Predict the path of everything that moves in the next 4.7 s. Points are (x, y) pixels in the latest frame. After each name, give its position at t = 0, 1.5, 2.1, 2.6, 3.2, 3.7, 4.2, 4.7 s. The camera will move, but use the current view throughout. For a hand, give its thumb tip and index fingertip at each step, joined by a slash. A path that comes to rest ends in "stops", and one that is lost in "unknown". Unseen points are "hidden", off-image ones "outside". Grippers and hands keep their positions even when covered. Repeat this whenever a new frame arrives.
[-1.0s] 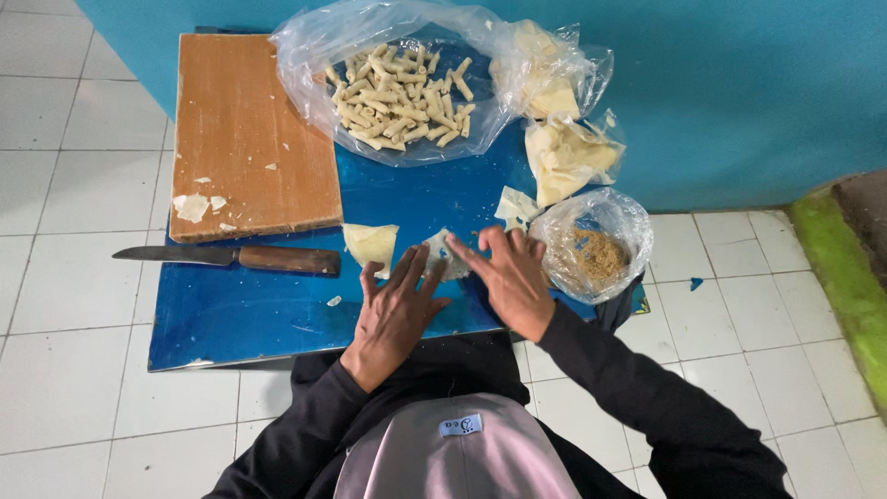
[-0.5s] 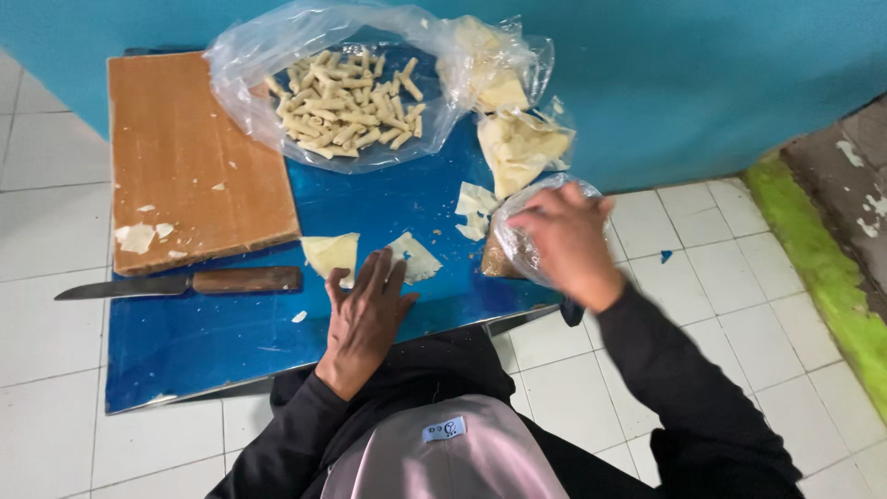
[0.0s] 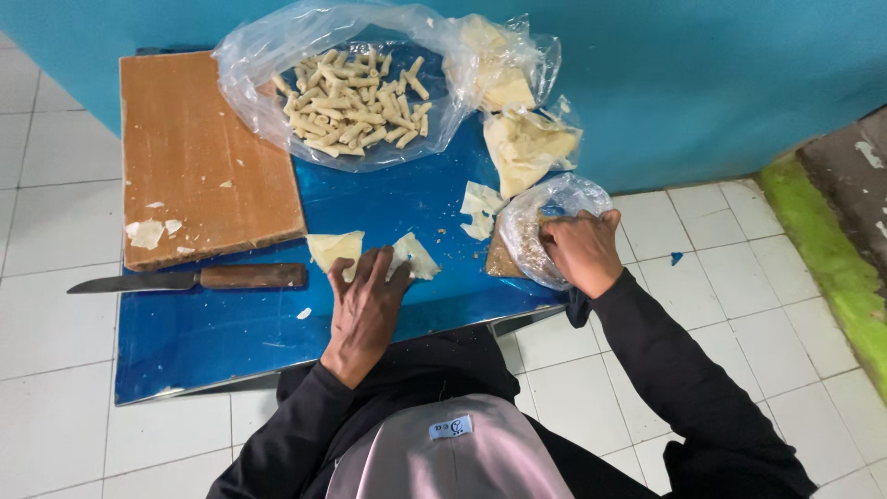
left hand: (401, 286)/(407, 266) (398, 289)/(400, 266) (395, 287)/(400, 270) (394, 289)/(399, 274) (399, 291)/(403, 274) (394, 279)/(398, 273) (399, 268)/(399, 263) (401, 264)/(397, 259)
right hand: (550, 243)/(549, 246) (448, 293)/(407, 269) (472, 296)/(441, 282) (422, 291)/(419, 267) (444, 275)/(430, 260) (420, 297)/(415, 263) (416, 268)/(415, 264) (408, 269)/(413, 262)

